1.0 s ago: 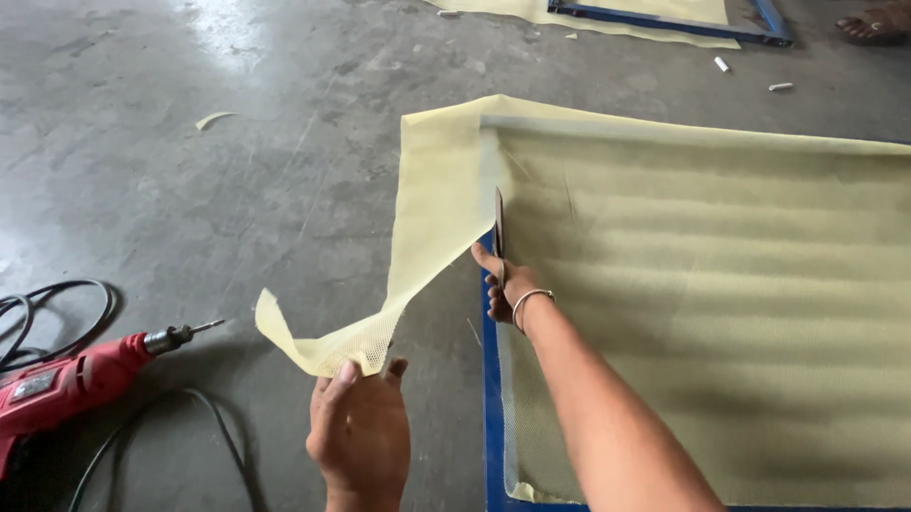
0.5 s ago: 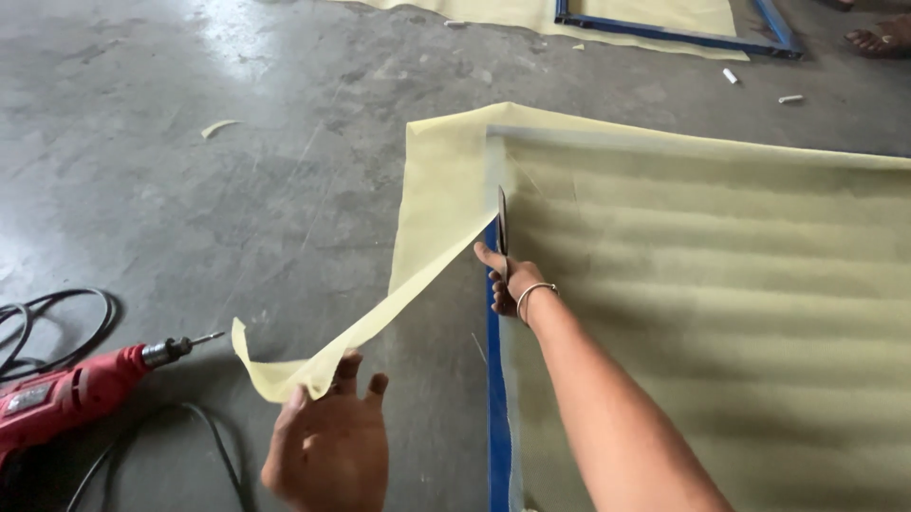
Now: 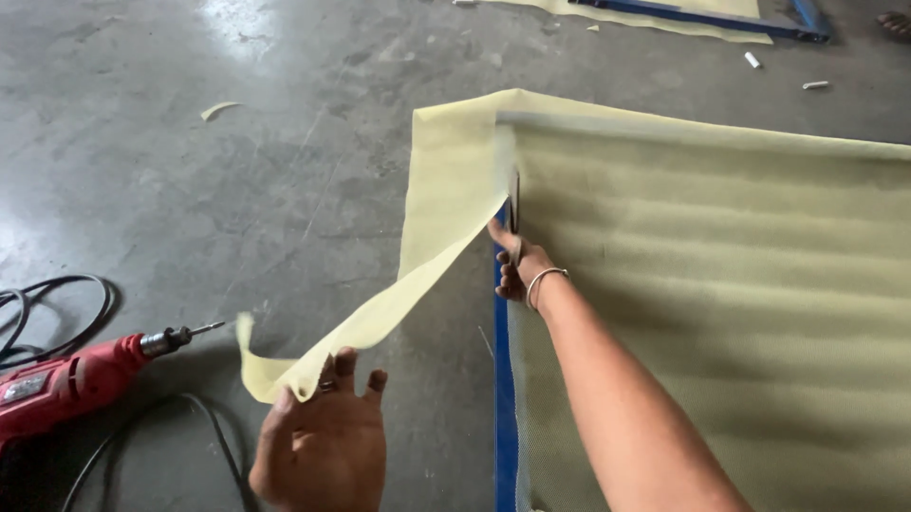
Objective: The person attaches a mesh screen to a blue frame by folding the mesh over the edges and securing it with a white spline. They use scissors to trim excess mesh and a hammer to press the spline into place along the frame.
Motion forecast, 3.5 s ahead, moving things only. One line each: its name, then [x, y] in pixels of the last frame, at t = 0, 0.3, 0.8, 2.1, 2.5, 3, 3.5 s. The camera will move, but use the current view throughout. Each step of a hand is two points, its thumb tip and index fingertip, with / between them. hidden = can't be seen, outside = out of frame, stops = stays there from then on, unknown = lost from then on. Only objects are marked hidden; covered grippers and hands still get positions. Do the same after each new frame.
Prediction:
large metal scissors: [515, 225] [516, 210] [514, 211] [510, 180] outside outside outside
yellow mesh offcut strip: [436, 239] [436, 233] [425, 234] [396, 250] [419, 250] [419, 250] hidden
left hand: [280, 402]/[308, 367] [271, 403]/[296, 370] [276, 409]/[302, 375] [309, 411]/[317, 360] [443, 368]/[433, 369] [494, 459]/[474, 444] [502, 485]/[481, 463]
right hand: [491, 223]/[505, 258] [493, 208]/[507, 249] [490, 213]/[512, 246] [501, 180]/[507, 216] outside [540, 488]/[538, 466] [523, 494]/[521, 478]

